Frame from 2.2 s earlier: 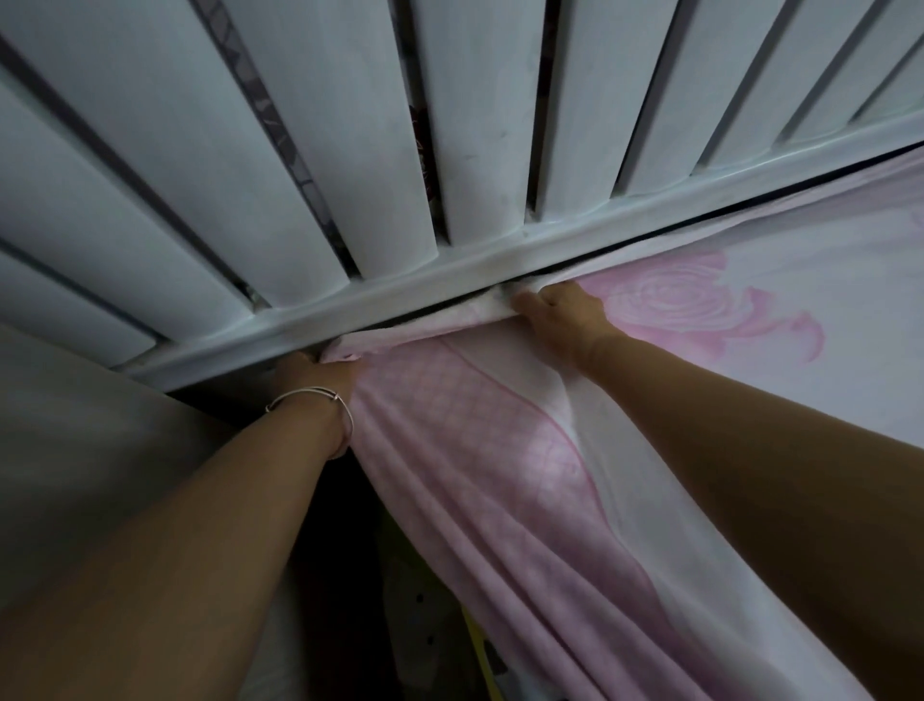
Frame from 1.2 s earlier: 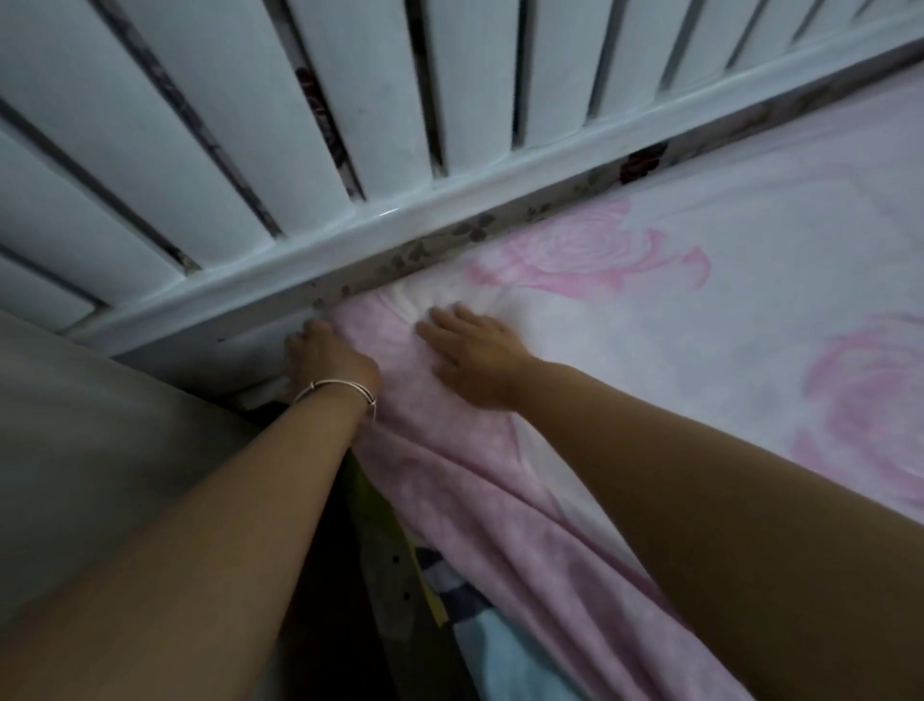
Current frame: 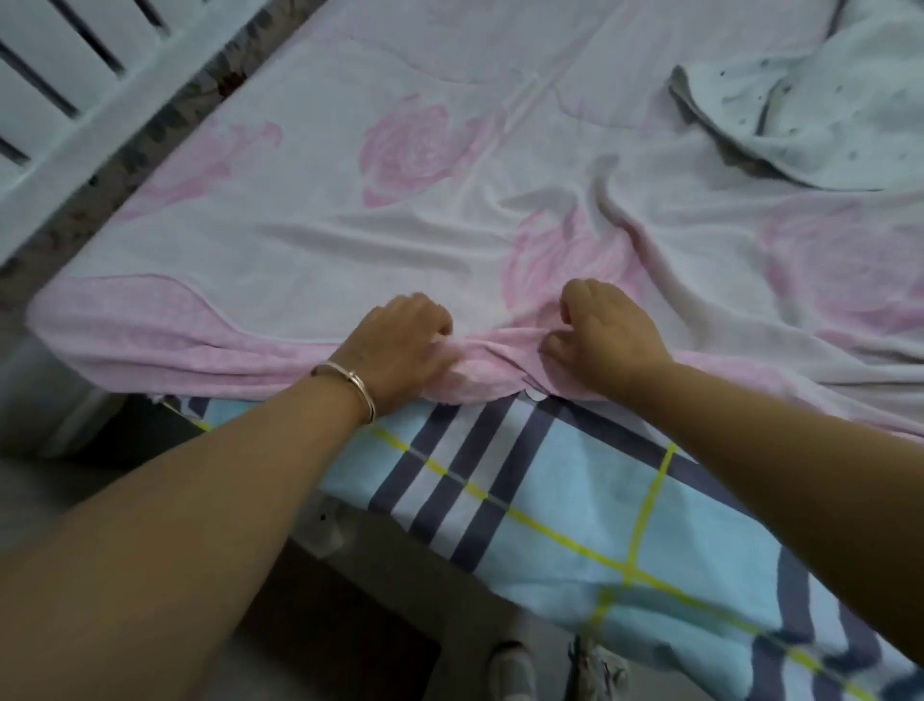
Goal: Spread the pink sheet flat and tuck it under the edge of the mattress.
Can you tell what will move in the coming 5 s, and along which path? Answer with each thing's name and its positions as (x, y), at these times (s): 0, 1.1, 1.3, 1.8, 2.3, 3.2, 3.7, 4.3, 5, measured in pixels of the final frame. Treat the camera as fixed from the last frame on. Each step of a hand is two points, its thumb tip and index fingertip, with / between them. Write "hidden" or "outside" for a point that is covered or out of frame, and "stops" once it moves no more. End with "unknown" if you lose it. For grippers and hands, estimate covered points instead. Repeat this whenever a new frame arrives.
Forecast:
pink rose-patterned sheet: (534, 188) (527, 247) (554, 251) (679, 242) (873, 273) outside outside outside outside
left hand: (468, 347)/(445, 331) (370, 574)/(371, 588) (359, 597)/(350, 604) (602, 494)/(630, 519) (858, 504)/(847, 456) outside outside outside outside
right hand: (551, 322)/(569, 308) (470, 504)/(473, 494) (476, 533)/(486, 542) (770, 411)/(737, 427) outside outside outside outside outside

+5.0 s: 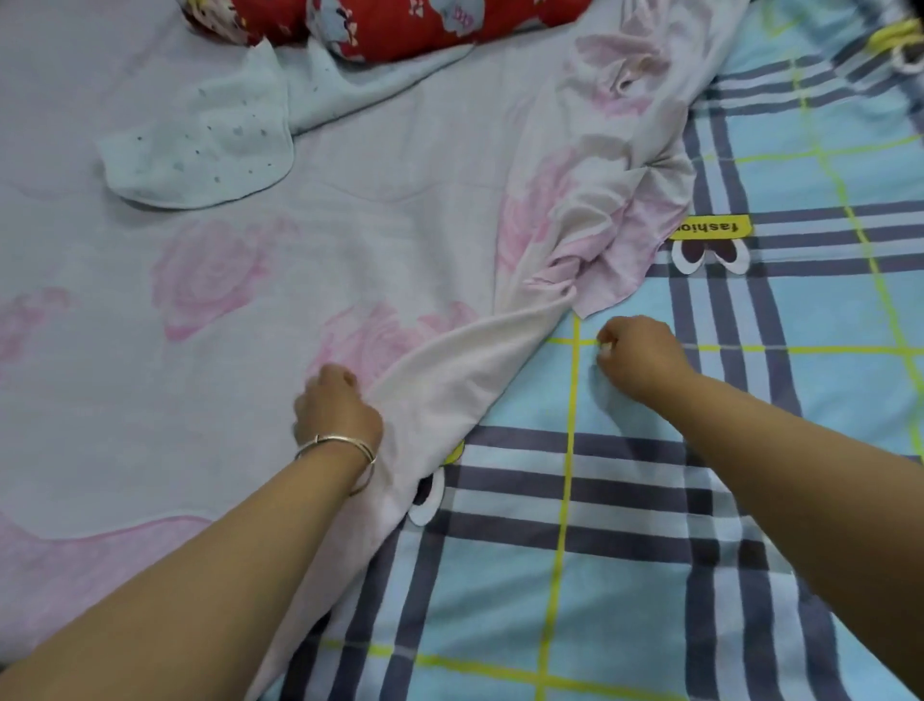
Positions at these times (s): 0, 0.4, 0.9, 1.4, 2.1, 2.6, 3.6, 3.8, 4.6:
pink rose-patterned sheet: (303, 246) (365, 250) (481, 187) (487, 200) (515, 225) (556, 315) (785, 559) (768, 590) (891, 369)
left hand: (346, 400)/(356, 380) (499, 350)/(519, 308) (556, 371)/(565, 304) (611, 332)/(619, 282) (721, 398)/(706, 353) (745, 609)/(751, 562) outside outside outside
right hand: (609, 345)/(609, 341) (596, 288)/(588, 285) (844, 320)/(837, 308) (724, 335)/(712, 323) (803, 406)/(782, 403) (882, 510)/(852, 496) outside outside outside

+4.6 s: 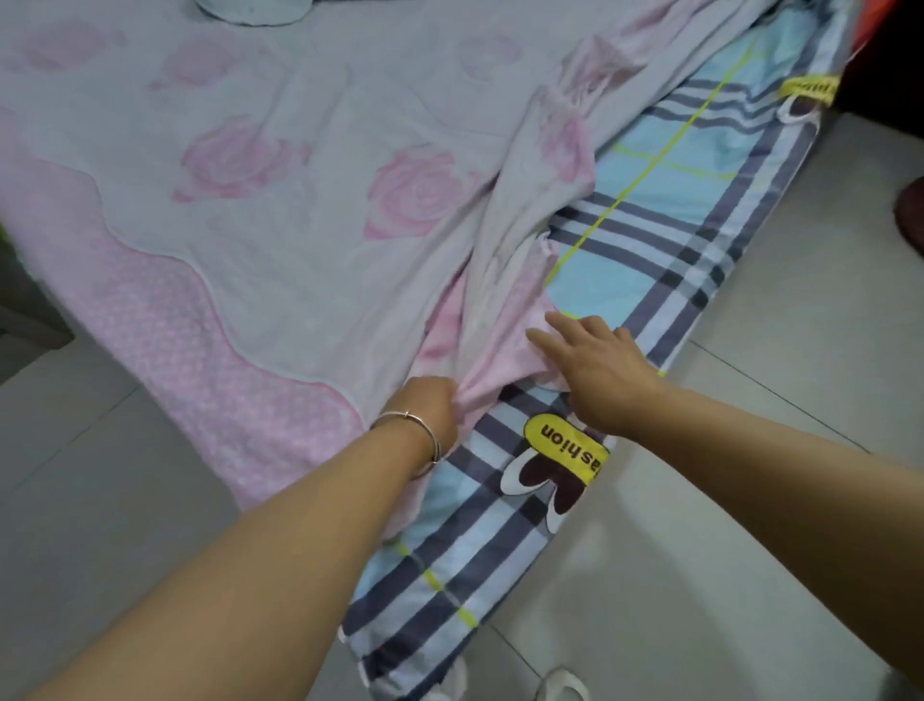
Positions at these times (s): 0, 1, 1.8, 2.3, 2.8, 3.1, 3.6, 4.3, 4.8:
pink rose-patterned sheet: (318, 173) (429, 199) (431, 227) (414, 234) (419, 242) (425, 217) (420, 188) (419, 192) (458, 205)
left hand: (450, 411)/(449, 398) (538, 473)/(545, 466) (398, 532)/(409, 553) (379, 642)/(386, 651) outside (485, 499)/(473, 489) (635, 308)/(588, 282) (634, 293)/(594, 269) (714, 345)/(729, 353)
right hand: (570, 376)/(527, 314) (581, 382)/(581, 380) (469, 518)/(507, 514) (482, 525)/(491, 519) (495, 510)/(494, 515) (514, 411)/(494, 422) (644, 204)/(611, 209) (636, 248)/(614, 238) (766, 286)/(767, 291)

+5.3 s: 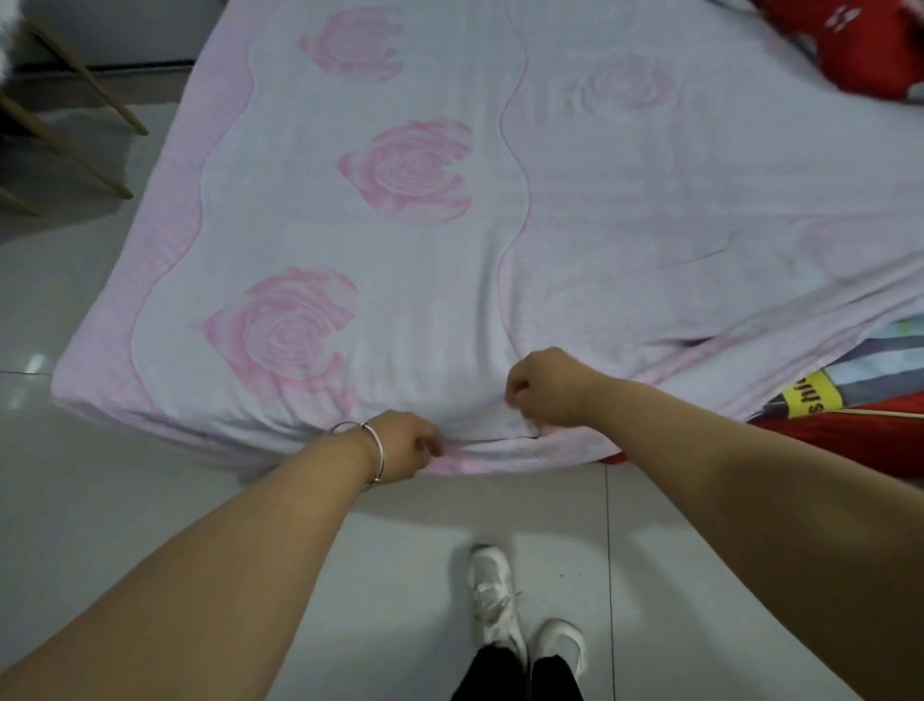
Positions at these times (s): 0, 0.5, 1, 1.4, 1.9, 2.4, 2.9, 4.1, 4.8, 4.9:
pink rose-patterned sheet: (534, 202) (574, 184) outside stops
blue plaid mattress pad: (852, 376) (852, 376) outside outside outside outside outside outside outside outside
left hand: (426, 450)/(444, 448) (729, 364)/(725, 349) outside outside outside outside outside outside outside outside
right hand: (521, 383)/(515, 398) (759, 299)/(734, 300) outside outside outside outside outside outside outside outside

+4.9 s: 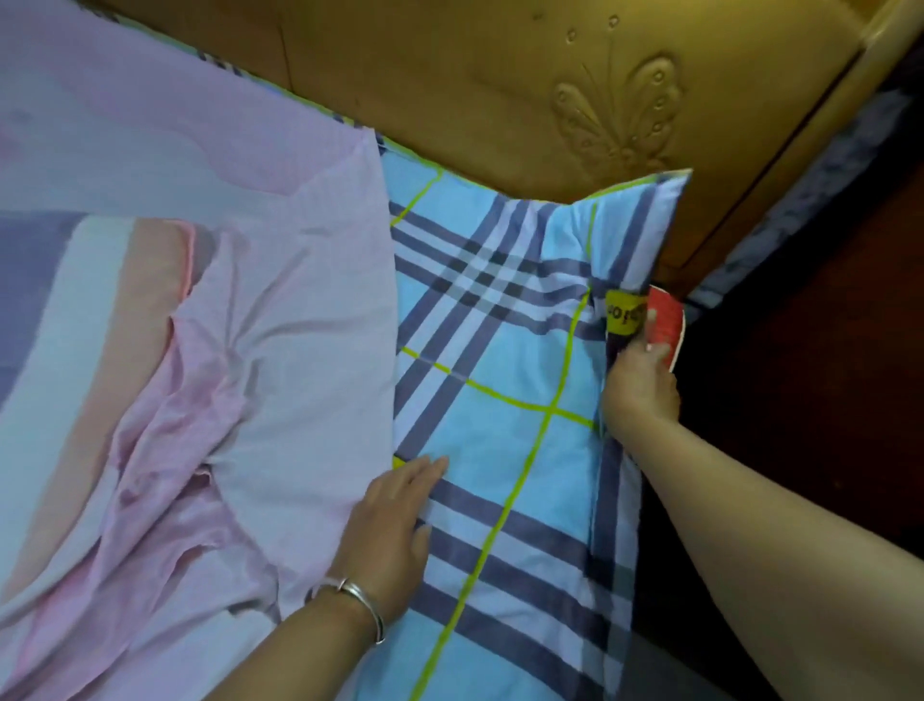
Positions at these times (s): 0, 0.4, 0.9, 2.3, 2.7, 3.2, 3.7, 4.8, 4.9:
pink rose-patterned sheet: (260, 361) (260, 361) (257, 419) (308, 506) (324, 452) (337, 363) (344, 310) (439, 322) (448, 311)
blue plaid mattress pad: (498, 419) (523, 418) (568, 280) stops
left hand: (415, 531)/(447, 447) (402, 519)/(437, 453) (120, 572)/(124, 508) outside (469, 492)/(461, 458) (493, 336)/(498, 329) (513, 270)/(522, 296) (467, 195)/(474, 191) (487, 194)/(497, 184)
right hand: (638, 354)/(659, 306) (630, 380)/(627, 347) (438, 393)/(430, 385) (591, 451)/(585, 422) (506, 393)/(537, 386) (548, 359)/(540, 358) (521, 359)/(532, 349) (609, 255)/(605, 260) (630, 251)/(630, 260)

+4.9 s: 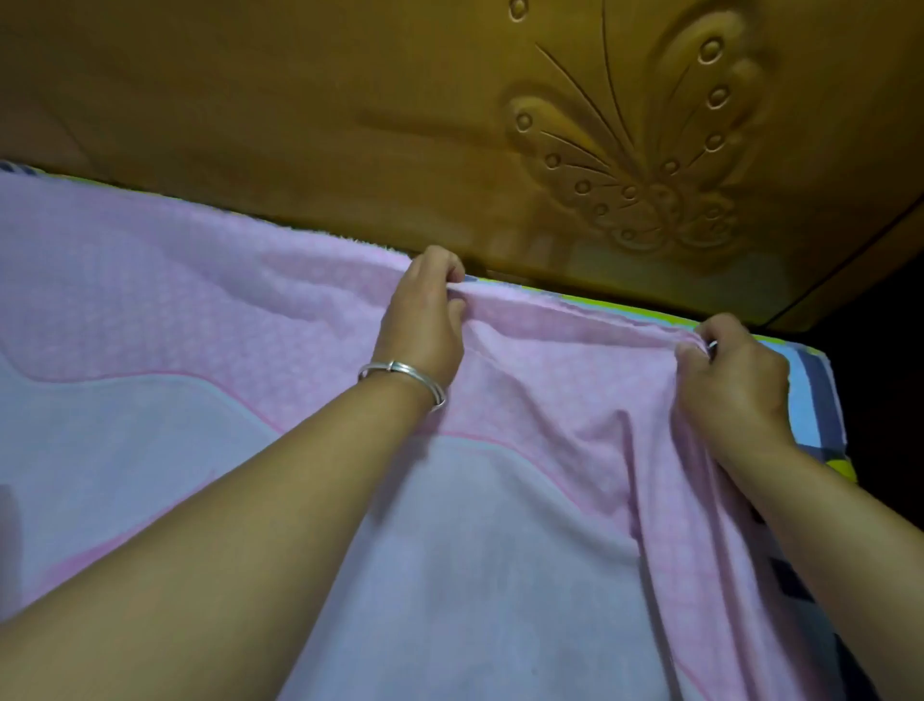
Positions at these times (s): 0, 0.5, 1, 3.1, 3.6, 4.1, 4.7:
pink rose-patterned sheet: (433, 491) (487, 477) (416, 434) (414, 620) outside outside outside
left hand: (444, 304)/(454, 282) (520, 310)/(519, 290) (619, 377)/(618, 325) outside/(780, 698) outside outside outside
right hand: (694, 335)/(693, 341) (705, 317)/(707, 321) (706, 453)/(713, 445) (891, 626)/(850, 602) outside outside outside

